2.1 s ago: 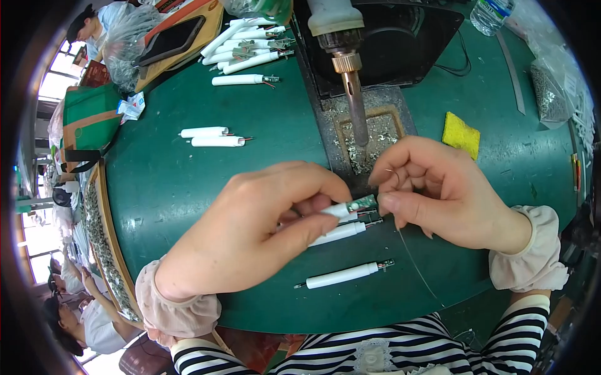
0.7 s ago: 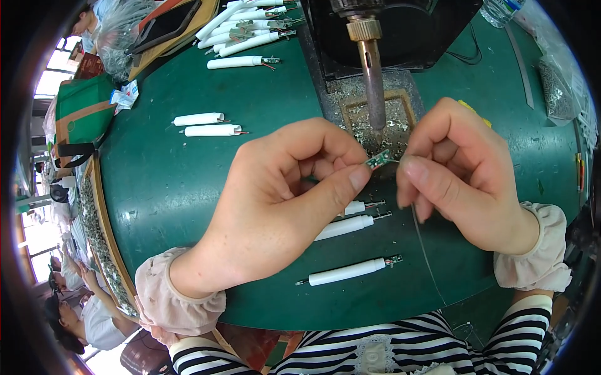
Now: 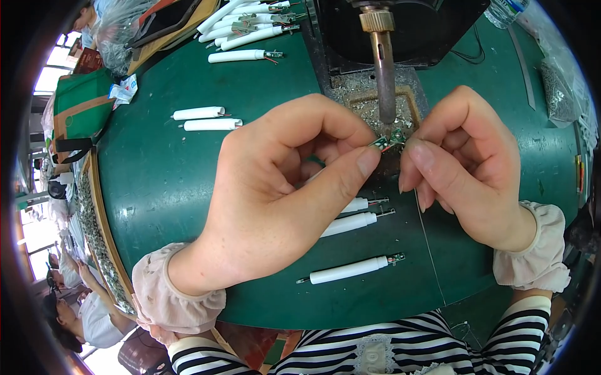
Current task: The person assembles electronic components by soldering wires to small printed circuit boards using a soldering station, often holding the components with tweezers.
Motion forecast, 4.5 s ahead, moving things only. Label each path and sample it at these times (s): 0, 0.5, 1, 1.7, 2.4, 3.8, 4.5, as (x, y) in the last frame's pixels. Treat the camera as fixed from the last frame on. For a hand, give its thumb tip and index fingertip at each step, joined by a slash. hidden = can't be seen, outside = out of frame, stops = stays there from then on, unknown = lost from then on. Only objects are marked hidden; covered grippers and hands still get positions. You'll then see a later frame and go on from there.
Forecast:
white tube with circuit board: (362, 155) (360, 151) (361, 151) (358, 156) (364, 160) (377, 229) (361, 270)
thin solder wire: (425, 234) (424, 233) (426, 234) (429, 235) (429, 235) (442, 256) (456, 293)
left hand: (366, 162)/(360, 147) (365, 150)/(359, 142) (362, 150)/(359, 140) (364, 155)/(359, 144) (369, 165)/(363, 150) (381, 240)/(380, 226) (381, 285)/(375, 264)

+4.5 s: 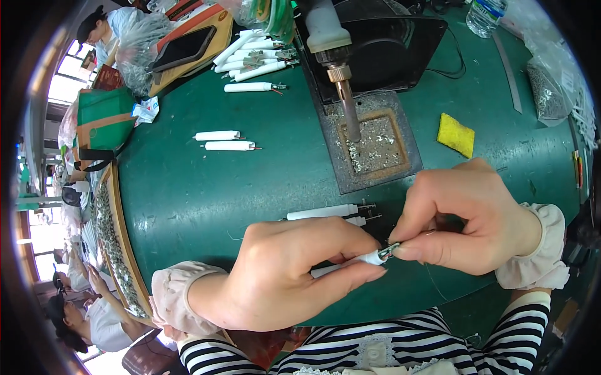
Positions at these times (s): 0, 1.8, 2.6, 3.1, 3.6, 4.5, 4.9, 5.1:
white tube with circuit board: (352, 264) (274, 215) (342, 255) stops
white tube with circuit board: (250, 87) (250, 87) (260, 87) (267, 119) (278, 164) (348, 223) stops
thin solder wire: (431, 277) hidden hidden hidden hidden (400, 253) (397, 249) (396, 247)
left hand: (367, 274)/(360, 255) (210, 183)/(180, 107) (259, 100)/(267, 85) (257, 90)/(259, 82) (292, 172)/(298, 159) (357, 229)/(362, 212) (362, 223)/(367, 210) (362, 225)/(368, 210)
right hand: (408, 255)/(411, 233) (372, 291)/(362, 254) unknown

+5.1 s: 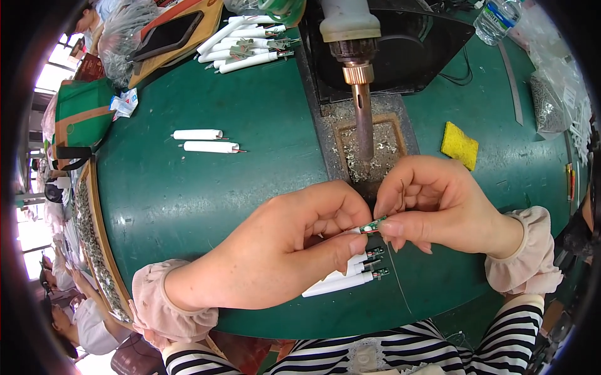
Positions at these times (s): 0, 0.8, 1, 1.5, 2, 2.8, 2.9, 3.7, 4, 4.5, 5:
white tube with circuit board: (342, 235) (347, 236) (348, 233) (343, 219) (338, 195) (339, 187) (340, 186) (344, 205) (345, 212) (343, 213) (346, 208)
thin solder wire: (395, 274) (394, 275) (393, 274) (395, 270) (406, 254) (409, 250) (409, 250) (406, 262) (407, 267) (406, 253) (410, 252)
left hand: (359, 249)/(365, 231) (362, 244)/(364, 232) (365, 240)/(367, 231) (362, 220)/(358, 215) (354, 192)/(349, 190) (358, 181)/(353, 174) (357, 178)/(353, 171) (361, 203)/(360, 196) (359, 211)/(358, 207) (357, 213)/(351, 211) (361, 202)/(354, 203)
right hand: (391, 229)/(386, 214) (389, 234)/(390, 217) (389, 233)/(387, 213) (404, 187)/(403, 180) (401, 172)/(401, 162) (396, 178)/(402, 169) (397, 178)/(403, 168) (388, 210)/(390, 199) (388, 212)/(389, 206) (407, 194)/(409, 170) (391, 194)/(390, 170)

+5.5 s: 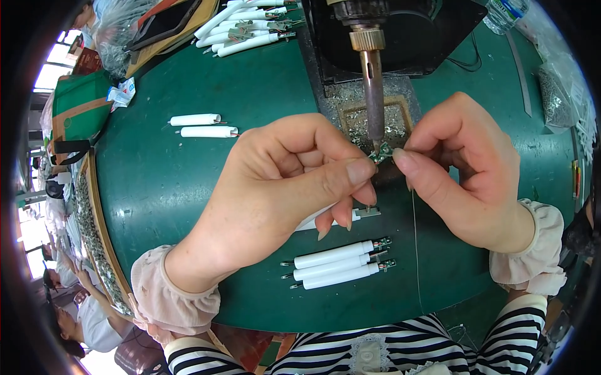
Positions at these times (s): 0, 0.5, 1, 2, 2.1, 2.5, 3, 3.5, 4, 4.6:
white tube with circuit board: (324, 208) (341, 196) (346, 238) (330, 242) stops
white tube with circuit board: (248, 44) (248, 44) (248, 44) (292, 150) (319, 195) (345, 215) (341, 212) (344, 202) (346, 205) (342, 184)
thin solder wire: (416, 242) (414, 242) (420, 266) (423, 260) (414, 257) (407, 258) (418, 264) (418, 260) (409, 249) (421, 242)
left hand: (358, 164)/(352, 173) (360, 178)/(355, 185) (368, 244)/(369, 212) (289, 163)/(299, 138) (312, 200)/(326, 174) (353, 230)/(355, 207) (356, 223)/(355, 201) (365, 216)/(360, 197) (371, 214)/(362, 200) (362, 191)/(357, 180)
right hand: (408, 164)/(421, 154) (411, 163)/(421, 145) (409, 229)/(413, 215) (402, 211)/(402, 193) (399, 208)/(396, 184) (400, 205)/(395, 183) (399, 196)/(397, 190) (399, 196)/(400, 190) (401, 206)/(394, 177) (414, 185)/(423, 163)

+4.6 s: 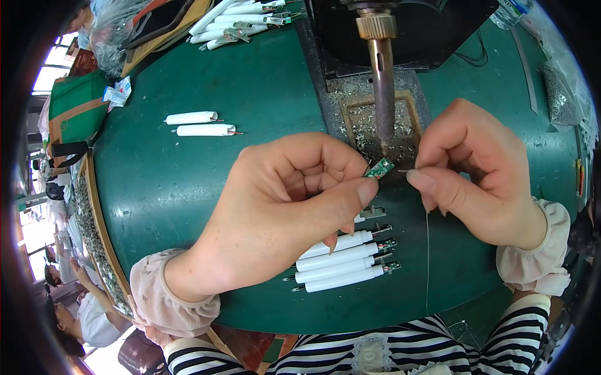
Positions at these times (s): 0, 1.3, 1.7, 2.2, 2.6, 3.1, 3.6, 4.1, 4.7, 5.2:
white tube with circuit board: (346, 189) (337, 199) (357, 194) (340, 204) (345, 204) (334, 207) (324, 211) (321, 213) (351, 199) (336, 209)
thin solder wire: (428, 248) (418, 238) (429, 246) (415, 247) (410, 240) (408, 236) (408, 234) (407, 232) (405, 243) (404, 243)
left hand: (367, 193)/(361, 181) (368, 164)/(365, 160) (368, 202)/(363, 186) (361, 200)/(367, 183) (372, 189)/(365, 185) (367, 173)/(361, 175) (360, 154)/(363, 156) (355, 167)/(358, 167) (365, 193)/(361, 188) (366, 184)/(356, 181)
right hand: (422, 187)/(432, 164) (418, 161)/(430, 143) (416, 160)/(419, 145) (400, 193)/(402, 168) (421, 154)/(414, 134) (415, 168)/(409, 134) (423, 158)/(410, 113) (421, 158)/(405, 120) (406, 182)/(401, 158) (413, 170)/(399, 129)

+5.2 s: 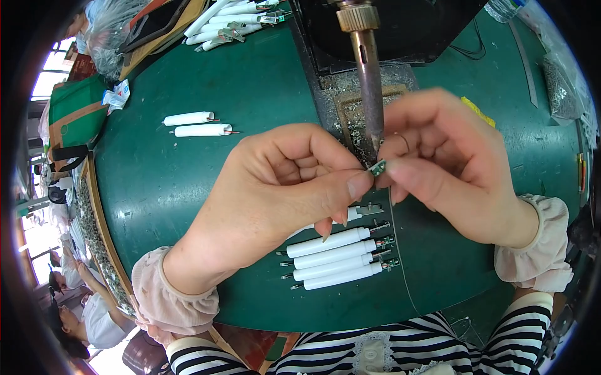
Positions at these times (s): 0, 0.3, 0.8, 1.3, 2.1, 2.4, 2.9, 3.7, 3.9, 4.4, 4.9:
white tube with circuit board: (329, 206) (316, 210) (316, 206) (314, 208) (332, 217) (342, 233) (314, 217) (315, 238) (315, 238) (315, 238) hidden
white tube with circuit board: (219, 41) (219, 41) (219, 41) (219, 41) (219, 41) (219, 41) (218, 34) (196, 46) (196, 54) (237, 139) (366, 263)
thin solder wire: (396, 239) (412, 240) (412, 239) (410, 240) (422, 257) (426, 270) (419, 274) (420, 273) (420, 273) (415, 273) (404, 288)
left hand: (358, 180)/(348, 178) (357, 166)/(349, 166) (361, 161)/(352, 155) (361, 168)/(350, 162) (361, 229)/(359, 210) (367, 234)/(362, 211) (213, 52)/(217, 35) (196, 53)/(204, 36) (197, 62)/(202, 48) (228, 150)/(237, 129) (315, 242)/(347, 217)
right hand: (404, 166)/(390, 125) (410, 166)/(418, 145) (408, 160)/(420, 141) (412, 158)/(425, 139) (404, 209)/(404, 195) (403, 221)/(408, 209) (393, 231)/(394, 219) (389, 237)/(384, 220) (388, 239)/(385, 218) (389, 231)/(388, 209) (390, 242)/(391, 223)

